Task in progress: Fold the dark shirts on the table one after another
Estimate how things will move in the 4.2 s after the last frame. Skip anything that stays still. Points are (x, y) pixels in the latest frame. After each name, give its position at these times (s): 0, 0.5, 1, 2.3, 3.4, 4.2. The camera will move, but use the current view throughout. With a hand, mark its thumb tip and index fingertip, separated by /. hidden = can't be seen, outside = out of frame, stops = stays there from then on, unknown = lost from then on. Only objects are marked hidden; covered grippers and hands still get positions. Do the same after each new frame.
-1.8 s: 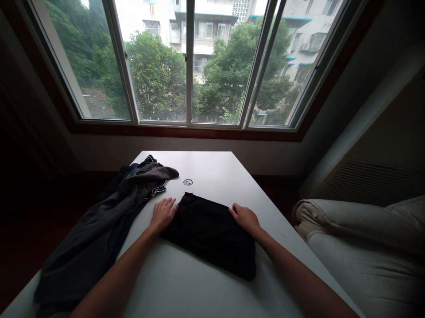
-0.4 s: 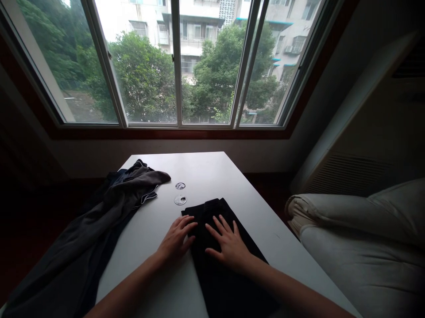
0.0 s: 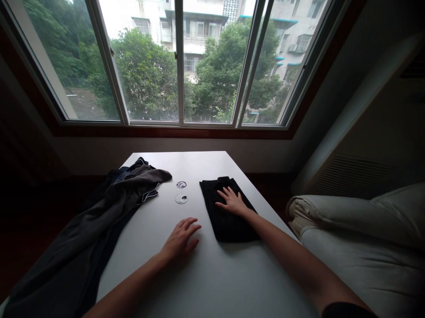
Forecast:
folded black shirt: (229, 210) (229, 188) (229, 188) (234, 187) stops
gray printed T-shirt: (86, 235) (86, 235) (86, 235) (86, 235) (86, 235) (92, 224)
left hand: (196, 240)/(203, 229) (195, 241)/(202, 229) (196, 237)/(201, 230) (233, 206)/(230, 202) (214, 210)/(215, 203) (144, 190)/(144, 187)
right hand: (216, 201)/(218, 189) (221, 183)/(223, 176) (233, 193)/(229, 190) (238, 194)/(234, 192) (233, 193)/(237, 187) (219, 187)/(219, 185)

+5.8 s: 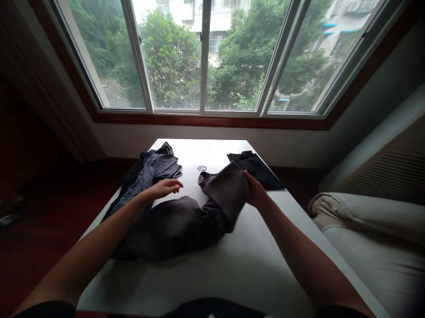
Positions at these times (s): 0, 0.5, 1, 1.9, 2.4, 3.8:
gray printed T-shirt: (189, 221) (203, 238) (206, 233) (207, 241) (209, 249) (199, 237)
left hand: (181, 191)/(182, 191) (201, 192)/(204, 179) (211, 177)/(209, 180) unknown
right hand: (241, 172)/(230, 178) (263, 194)/(261, 192) (243, 199)/(245, 199) (230, 260)/(213, 248) (226, 169)/(221, 166) (254, 222)/(255, 217)

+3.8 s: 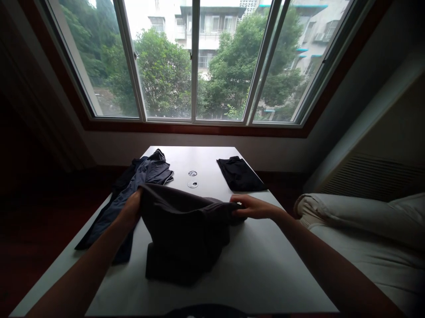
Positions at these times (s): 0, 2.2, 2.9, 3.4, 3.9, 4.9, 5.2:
gray printed T-shirt: (186, 230) (186, 193) (191, 223) (190, 218) (191, 216) (192, 203) (194, 198)
left hand: (150, 186)/(153, 192) (100, 101)/(86, 96) (175, 175)/(174, 171) (180, 185)/(179, 180) unknown
right hand: (235, 215)/(237, 211) (255, 88)/(266, 93) (205, 176)/(207, 171) (204, 179)/(207, 179) (213, 173)/(212, 171) (218, 156)/(218, 153) (219, 151)/(220, 148)

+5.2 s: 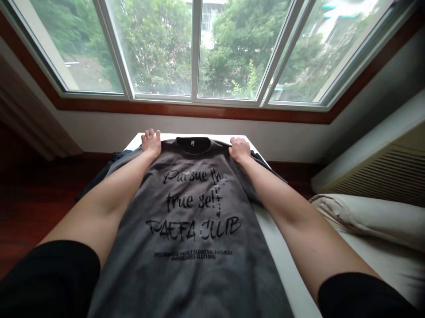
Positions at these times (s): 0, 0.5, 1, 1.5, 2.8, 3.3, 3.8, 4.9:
gray printed T-shirt: (194, 216) (193, 224) (192, 221) (189, 226) (181, 238) (161, 242) (155, 244) (152, 247)
left hand: (159, 138)/(157, 133) (180, 172)/(175, 166) (179, 167)/(174, 160) (202, 214)/(206, 205) unknown
right hand: (230, 146)/(231, 141) (205, 173)/(210, 165) (202, 165)/(208, 159) (256, 170)/(260, 166) (237, 131)/(242, 130) (179, 131)/(184, 128) (170, 170)/(174, 167) (187, 164)/(188, 163)

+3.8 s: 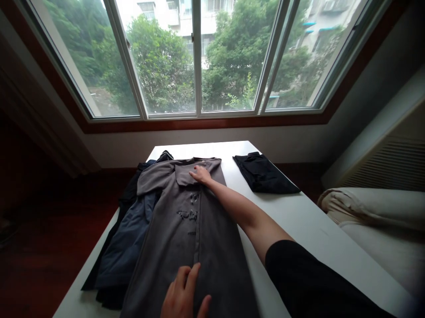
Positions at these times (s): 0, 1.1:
left hand: (199, 293)/(198, 270) (201, 284)/(204, 275)
right hand: (190, 172)/(193, 170) (204, 166)/(204, 166)

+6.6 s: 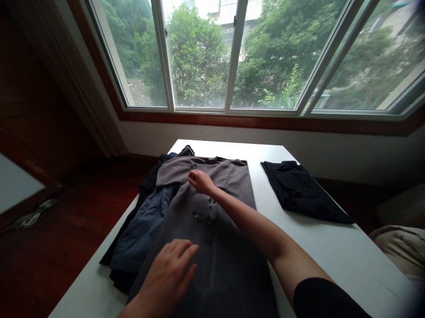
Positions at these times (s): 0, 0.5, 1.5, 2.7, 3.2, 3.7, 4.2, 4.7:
gray printed T-shirt: (209, 230) (195, 245) (230, 242) (231, 237) (233, 246) (232, 250) stops
left hand: (195, 267)/(201, 251) (137, 281)/(136, 273) outside/(267, 317) outside outside outside (231, 228)/(237, 222) (227, 256)/(238, 238)
right hand: (189, 180)/(189, 180) (158, 181)/(162, 175) (261, 178)/(262, 179) (221, 176)/(223, 169) (233, 209)/(228, 199) (280, 305)/(262, 274) outside outside

